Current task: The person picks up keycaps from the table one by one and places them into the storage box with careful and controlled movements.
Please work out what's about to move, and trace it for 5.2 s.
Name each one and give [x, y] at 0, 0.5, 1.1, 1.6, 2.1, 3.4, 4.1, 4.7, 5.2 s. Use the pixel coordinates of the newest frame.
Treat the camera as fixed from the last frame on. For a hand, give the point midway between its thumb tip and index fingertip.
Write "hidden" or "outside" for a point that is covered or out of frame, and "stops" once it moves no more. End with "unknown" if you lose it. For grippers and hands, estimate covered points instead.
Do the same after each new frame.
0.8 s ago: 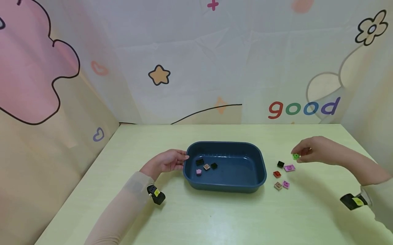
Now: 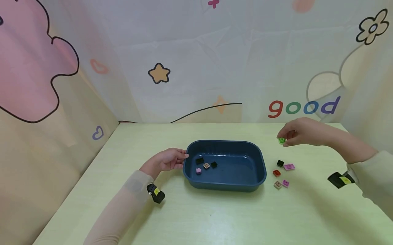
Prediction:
green keycap: [282, 141] [266, 131] [245, 127] [229, 134] [216, 147] [208, 164] [208, 169] stops
right hand: [277, 142] [262, 133] [242, 129] [227, 135] [216, 146] [209, 162] [208, 166] stops

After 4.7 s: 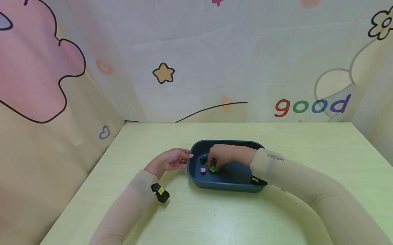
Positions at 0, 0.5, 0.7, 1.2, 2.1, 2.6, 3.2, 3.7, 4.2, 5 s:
right hand: [213, 166] [213, 167] [213, 167] [214, 167] [219, 152] [232, 144] [254, 144] [272, 152] [282, 163] [288, 180]

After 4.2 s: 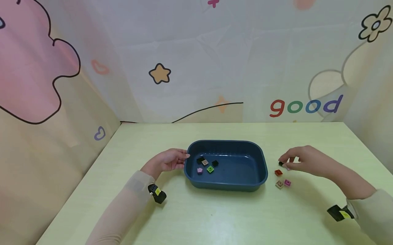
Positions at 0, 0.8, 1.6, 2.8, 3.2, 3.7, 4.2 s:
square pink keycap: [287, 183] [287, 183] [288, 183] [292, 173] [296, 162] [290, 155] [281, 147]
right hand: [276, 162] [283, 179] [281, 181] [287, 173] [288, 163] [283, 156] [275, 148]

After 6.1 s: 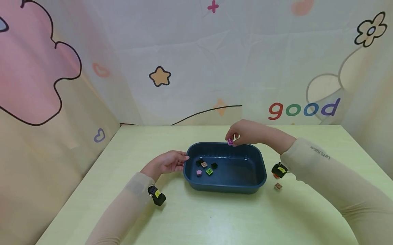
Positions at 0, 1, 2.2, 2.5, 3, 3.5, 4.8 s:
square pink keycap: [230, 142] [214, 151] [208, 159] stops
right hand: [229, 142] [213, 150] [209, 158] [209, 159] [208, 159] [208, 159] [210, 151]

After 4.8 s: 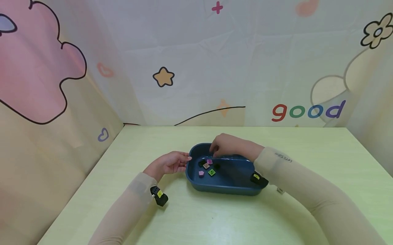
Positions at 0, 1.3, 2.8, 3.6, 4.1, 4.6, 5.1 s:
right hand: [213, 152] [248, 146] [287, 159] [291, 164] [290, 168] [290, 169] [294, 168]

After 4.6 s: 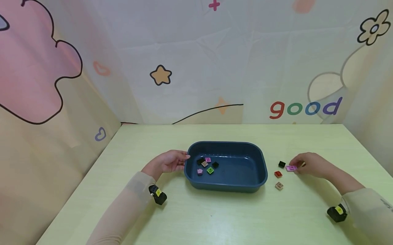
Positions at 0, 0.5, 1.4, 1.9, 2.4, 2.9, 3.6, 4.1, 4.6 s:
wide pink keycap: [292, 168] [295, 167] [294, 154] [288, 146] [272, 138] [252, 135] [231, 138] [218, 147] [212, 155]
right hand: [288, 166] [292, 164] [290, 154] [284, 147] [269, 139] [251, 137] [230, 138] [221, 145] [214, 153]

